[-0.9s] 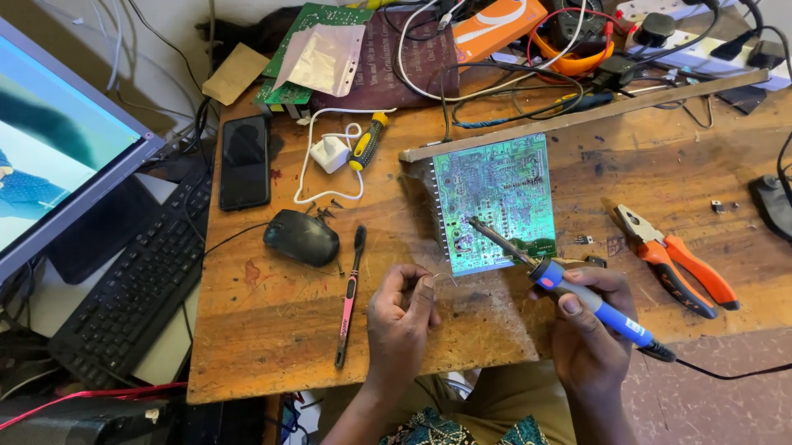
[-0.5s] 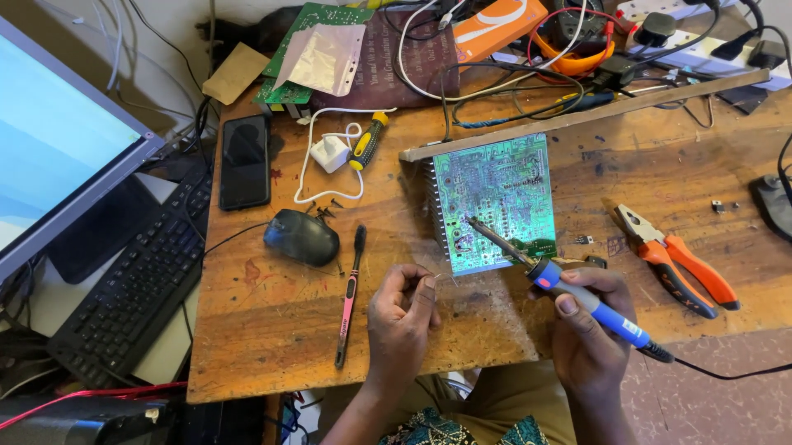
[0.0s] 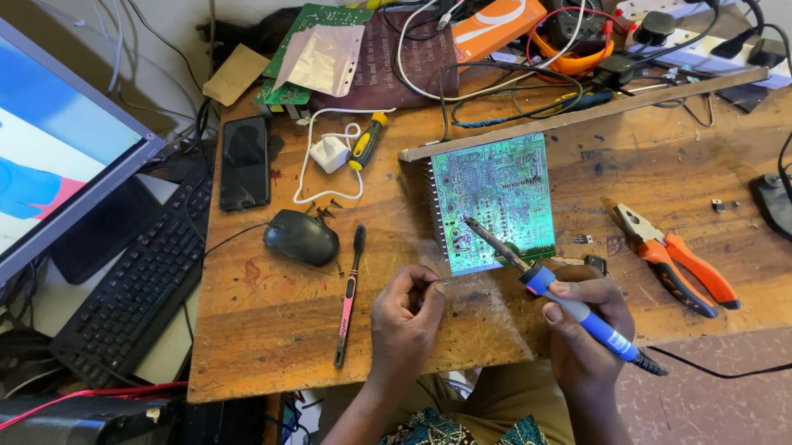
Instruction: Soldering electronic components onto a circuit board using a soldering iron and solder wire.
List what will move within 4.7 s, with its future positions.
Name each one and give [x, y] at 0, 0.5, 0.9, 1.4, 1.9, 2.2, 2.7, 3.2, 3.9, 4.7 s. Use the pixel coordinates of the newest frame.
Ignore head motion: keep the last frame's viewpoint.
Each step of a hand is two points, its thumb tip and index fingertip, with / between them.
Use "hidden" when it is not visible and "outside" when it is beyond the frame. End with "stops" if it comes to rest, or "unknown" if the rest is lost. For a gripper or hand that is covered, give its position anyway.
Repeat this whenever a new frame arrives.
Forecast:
thin solder wire: [444, 281] [450, 281] [438, 220] [452, 212] [455, 216] [455, 216] [456, 219] [422, 241] [443, 289] [444, 294]
left hand: [441, 286]/[441, 291] [446, 290]/[443, 290] [430, 230]/[426, 227] [444, 216]/[437, 215] [446, 219]/[440, 220] [446, 219]/[441, 221] [448, 221]/[442, 221] [417, 254]/[418, 258] [440, 293]/[441, 292] [433, 299]/[440, 296]
right hand: [549, 306]/[560, 295] [554, 306]/[562, 293] [560, 305]/[564, 287] [560, 305]/[564, 288] [563, 302]/[567, 284] [563, 303]/[567, 285] [562, 305]/[565, 286] stops

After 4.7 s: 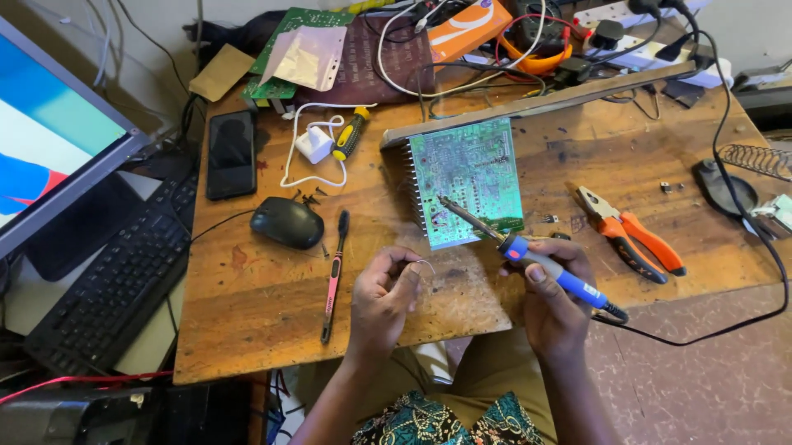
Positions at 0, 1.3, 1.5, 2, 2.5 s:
blue soldering iron: [533, 260] [560, 206] [557, 208] [551, 210] [548, 213]
right hand: [532, 266]/[538, 250] [567, 190]/[561, 201] [563, 192]/[555, 201] [555, 195]/[549, 204] [552, 199]/[547, 207]

